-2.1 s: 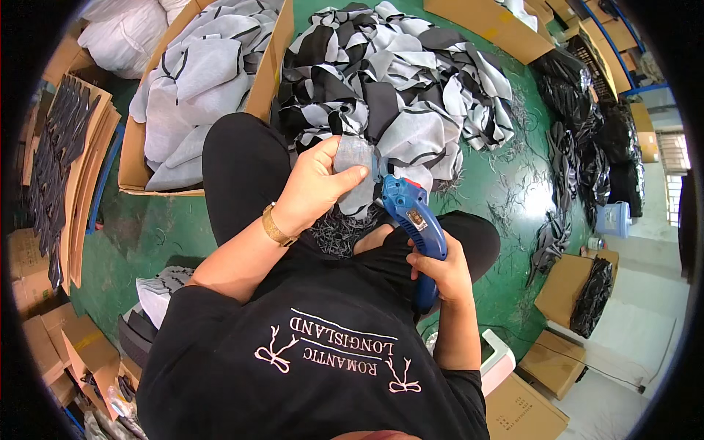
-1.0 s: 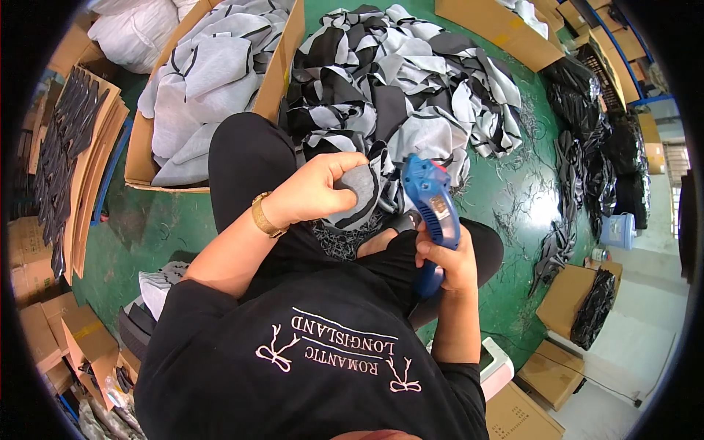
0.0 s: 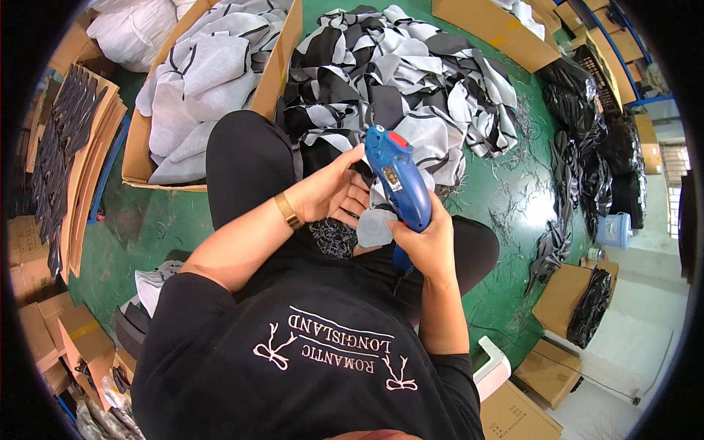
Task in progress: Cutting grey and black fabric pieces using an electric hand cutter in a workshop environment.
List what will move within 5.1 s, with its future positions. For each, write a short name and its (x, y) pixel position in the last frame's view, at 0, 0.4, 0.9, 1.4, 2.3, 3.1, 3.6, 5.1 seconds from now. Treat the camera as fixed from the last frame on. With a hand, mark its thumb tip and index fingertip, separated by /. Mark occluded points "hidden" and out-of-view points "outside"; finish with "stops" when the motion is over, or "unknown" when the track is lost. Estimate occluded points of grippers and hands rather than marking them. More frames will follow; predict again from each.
blue electric hand cutter: (400, 185) (414, 193) (428, 189) (427, 227) (437, 228) (422, 167) (440, 215) (432, 206)
grey fabric piece with black trim: (375, 209) (370, 192) (372, 165) (362, 148) (366, 158) (384, 185) (372, 184) (384, 169)
left hand: (356, 145)/(377, 189) (362, 154)/(368, 181) (375, 150)/(391, 146) (378, 151)/(379, 138) (376, 177)/(385, 161) (384, 212)/(399, 190) (377, 166)/(391, 161) (387, 194)/(400, 176)
right hand: (395, 223)/(406, 197) (406, 229)/(417, 206) (414, 227)/(426, 201) (417, 263)/(419, 245) (431, 265)/(432, 246) (405, 204)/(421, 184) (435, 251)/(424, 238) (430, 239)/(418, 227)

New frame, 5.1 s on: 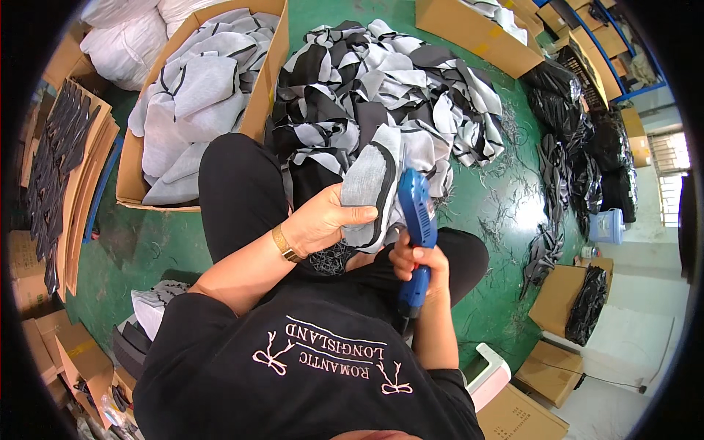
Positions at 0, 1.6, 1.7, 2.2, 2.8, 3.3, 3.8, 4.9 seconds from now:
blue electric hand cutter: (419, 220) (429, 224) (418, 244) (412, 260) (412, 255) (411, 252) (412, 252) (456, 202)
grey fabric piece with black trim: (371, 187) (355, 200) (352, 199) (351, 186) (350, 186) (347, 182) (356, 193) (341, 193)
left hand: (374, 211)/(386, 193) (359, 192)/(359, 181) (357, 189)/(358, 177) (360, 189)/(361, 173) (364, 196)/(365, 180) (363, 206)/(365, 186) (360, 226)/(370, 197) (318, 201)/(335, 160)
right hand: (418, 252)/(406, 241) (415, 255)/(421, 235) (410, 274)/(417, 256) (408, 291)/(419, 272) (410, 286)/(422, 270) (407, 284)/(414, 268) (407, 287)/(410, 268) (445, 236)/(436, 219)

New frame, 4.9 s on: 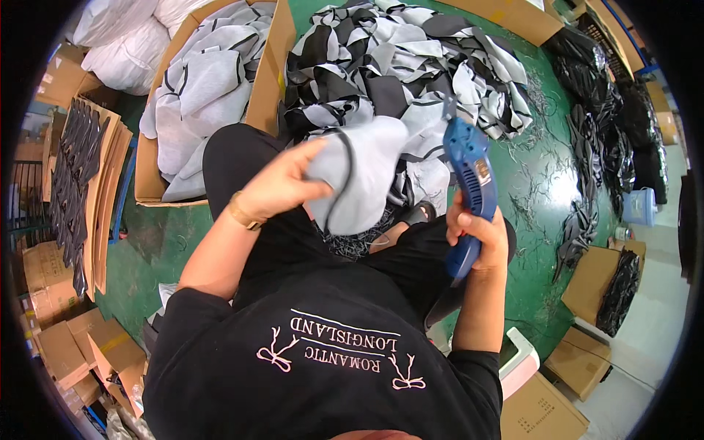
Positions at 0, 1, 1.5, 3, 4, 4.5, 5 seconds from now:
blue electric hand cutter: (475, 179) (478, 158) (404, 159) (429, 217) (432, 205) (442, 220) (425, 231)
grey fabric piece with black trim: (357, 173) (235, 84) stops
grey fabric piece with black trim: hidden (333, 147) (352, 161) (330, 149) (353, 183) (352, 158) (361, 153)
left hand: (323, 185)/(339, 139) (340, 147)/(342, 148) (360, 173)/(376, 164) (355, 157)/(357, 150) (361, 196)/(369, 183) (354, 152)/(363, 144) (369, 155)/(370, 139)
right hand: (464, 218)/(455, 198) (471, 180)/(463, 170) (394, 195)/(405, 169) (423, 260)/(426, 238) (422, 250)/(424, 225) (427, 261)/(433, 240) (413, 269)/(422, 250)

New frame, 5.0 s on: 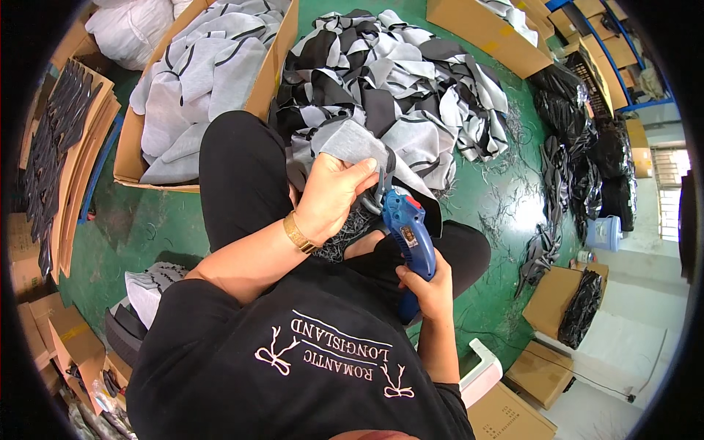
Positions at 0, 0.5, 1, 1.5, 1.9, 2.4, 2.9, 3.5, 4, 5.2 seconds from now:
blue electric hand cutter: (411, 236) (417, 235) (432, 216) (405, 175) (429, 208) (417, 231) (419, 229) (425, 203) (398, 161) (415, 231)
grey fabric piece with black trim: (365, 157) (361, 156) (359, 161) (358, 174) (351, 164) (349, 160) (351, 166) (357, 176) (361, 190) (362, 184)
left hand: (373, 161)/(375, 146) (378, 168)/(381, 150) (373, 181)/(377, 160) (375, 183)/(378, 168) (360, 158)/(360, 147) (361, 156)/(361, 145) (366, 171)/(366, 160) (367, 200)/(373, 179) (373, 175)/(384, 163) (377, 179)/(386, 152)
right hand: (399, 271)/(407, 255) (406, 267)/(413, 251) (418, 254)/(422, 236) (393, 211)/(409, 195) (415, 245)/(417, 224) (411, 268)/(414, 248) (412, 266)/(415, 247) (414, 242)/(416, 222) (383, 202)/(396, 182) (411, 271)/(403, 255)

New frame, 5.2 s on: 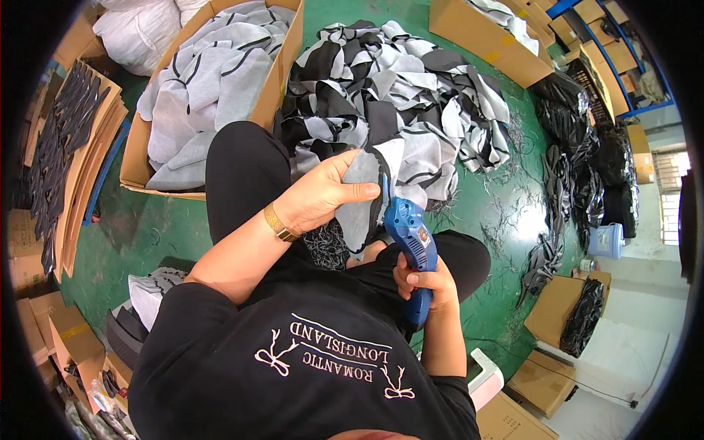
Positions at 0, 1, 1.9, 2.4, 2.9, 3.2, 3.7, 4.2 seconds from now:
blue electric hand cutter: (415, 241) (420, 248) (423, 248) (419, 250) (429, 203) (406, 193) (443, 206) (418, 239)
grey fabric piece with black trim: (363, 195) (362, 181) (365, 196) (359, 206) (374, 222) (377, 227) (360, 166) (362, 156)
left hand: (378, 189)/(387, 164) (367, 170)/(372, 162) (371, 196)/(373, 189) (351, 213)/(352, 206) (372, 226)/(375, 219) (368, 174)/(374, 187) (373, 161)/(380, 158) (377, 164)/(381, 154)
right hand: (411, 280)/(403, 264) (412, 281)/(422, 264) (415, 283)/(418, 262) (415, 290)/(416, 267) (404, 240)/(415, 221) (395, 234)/(406, 211) (426, 241)/(434, 223) (406, 276)/(410, 258)

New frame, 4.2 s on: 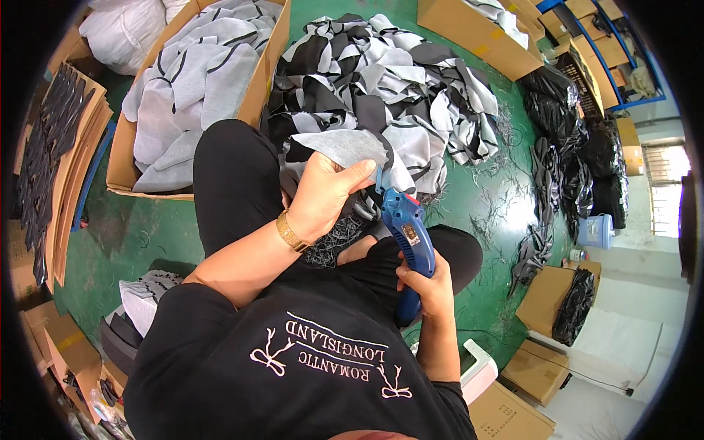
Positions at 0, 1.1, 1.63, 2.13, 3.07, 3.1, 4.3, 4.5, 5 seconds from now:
blue electric hand cutter: (410, 235) (450, 227) (421, 241) (429, 241) (432, 239) (430, 243) (424, 200) (428, 234) (420, 256)
grey fabric piece with black trim: (354, 154) (366, 168) (358, 164) (360, 163) (355, 159) (355, 159) (371, 188) (370, 184) (366, 183)
left hand: (369, 161)/(373, 151) (372, 178)/(378, 161) (373, 177)/(380, 167) (368, 185)/(375, 171) (359, 163)/(367, 149) (359, 162)/(367, 149) (378, 184)/(384, 171) (372, 178)/(380, 164) (377, 188)/(383, 172)
right hand: (400, 273)/(403, 255) (430, 268)/(433, 246) (409, 277)/(413, 259) (420, 278)/(424, 259) (425, 270)/(433, 251) (426, 272)/(435, 253) (408, 237)/(412, 221) (424, 270)/(416, 258) (417, 292)/(410, 277)

